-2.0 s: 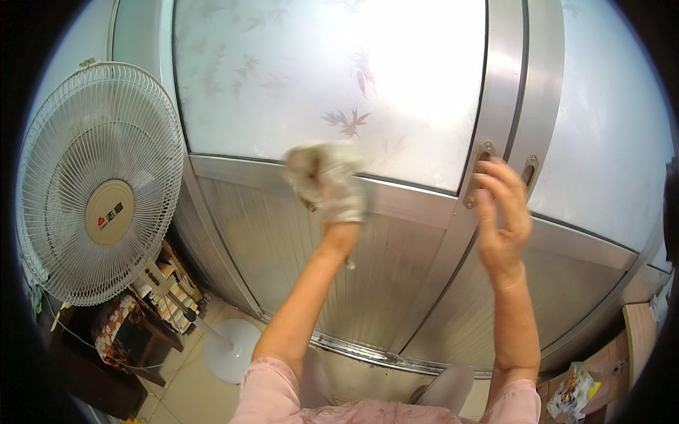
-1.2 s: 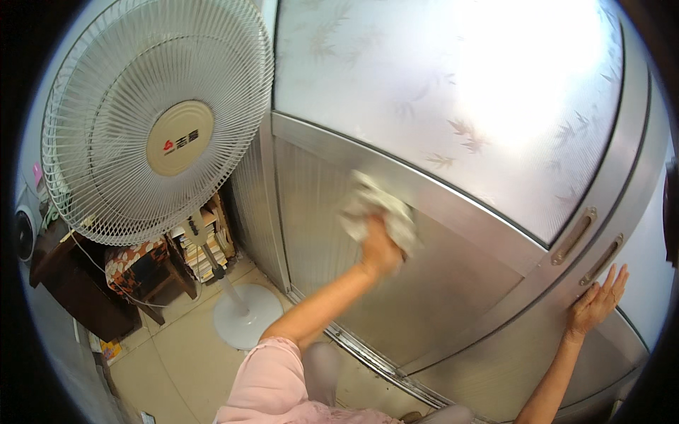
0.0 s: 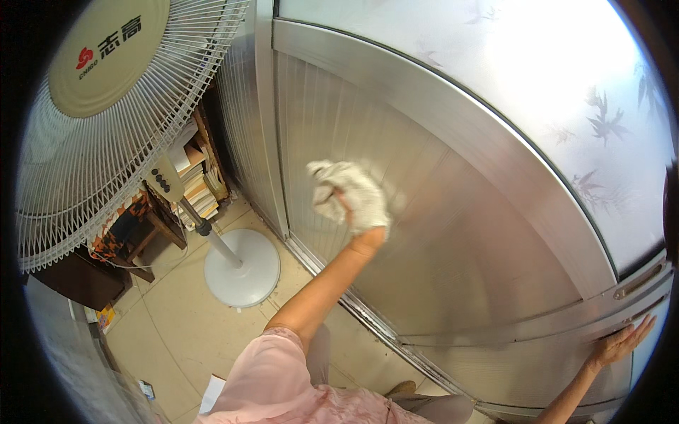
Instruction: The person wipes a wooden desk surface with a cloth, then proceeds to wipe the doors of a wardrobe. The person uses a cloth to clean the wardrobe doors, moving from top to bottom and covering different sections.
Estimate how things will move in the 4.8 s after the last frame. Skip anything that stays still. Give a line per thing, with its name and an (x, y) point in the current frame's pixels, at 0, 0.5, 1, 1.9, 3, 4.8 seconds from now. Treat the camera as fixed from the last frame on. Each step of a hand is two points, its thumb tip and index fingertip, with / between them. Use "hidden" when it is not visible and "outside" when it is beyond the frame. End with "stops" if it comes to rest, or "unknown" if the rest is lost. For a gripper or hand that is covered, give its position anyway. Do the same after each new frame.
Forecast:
off-white cleaning cloth: (349, 195) (340, 210) (477, 215) (436, 285) (443, 287) (309, 257)
left hand: (370, 197)/(345, 178) (373, 211)/(352, 193) (501, 249)/(486, 207) (459, 305)/(457, 282) (464, 300)/(452, 283) (310, 248)/(316, 247)

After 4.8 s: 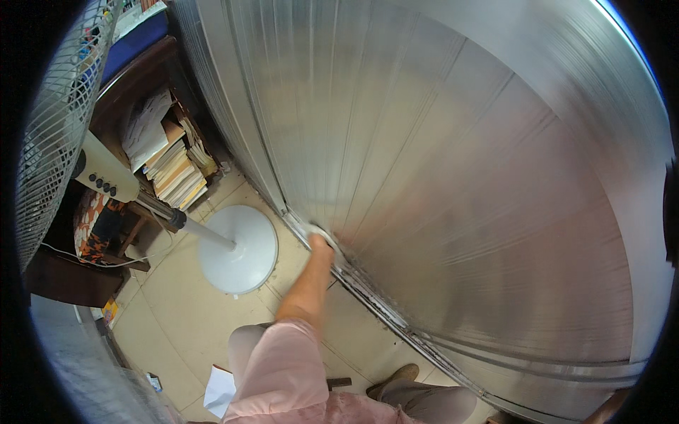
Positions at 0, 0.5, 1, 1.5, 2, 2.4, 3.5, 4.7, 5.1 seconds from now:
off-white cleaning cloth: (318, 234) (275, 103) (307, 54) (647, 171) hidden hidden hidden hidden hidden
left hand: (320, 225)/(328, 223) (275, 91)/(281, 85) (363, 60)/(305, 1) unknown

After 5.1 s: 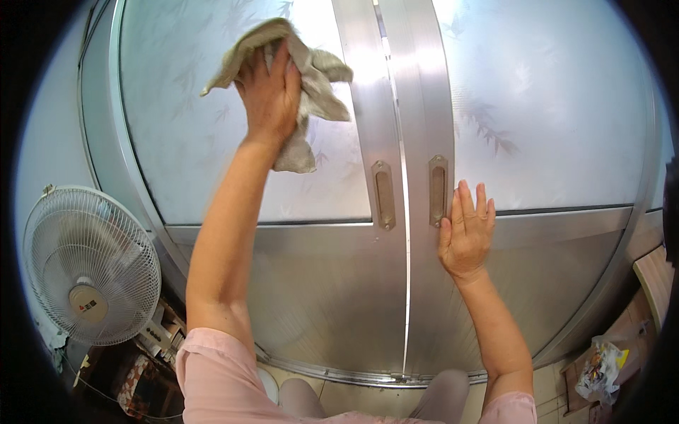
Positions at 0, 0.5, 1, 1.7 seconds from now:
off-white cleaning cloth: (289, 85) (272, 165) (326, 269) (269, 276)
left hand: (295, 72)/(286, 45) (301, 169)/(291, 145) (316, 258)/(321, 239) (289, 270)/(271, 259)

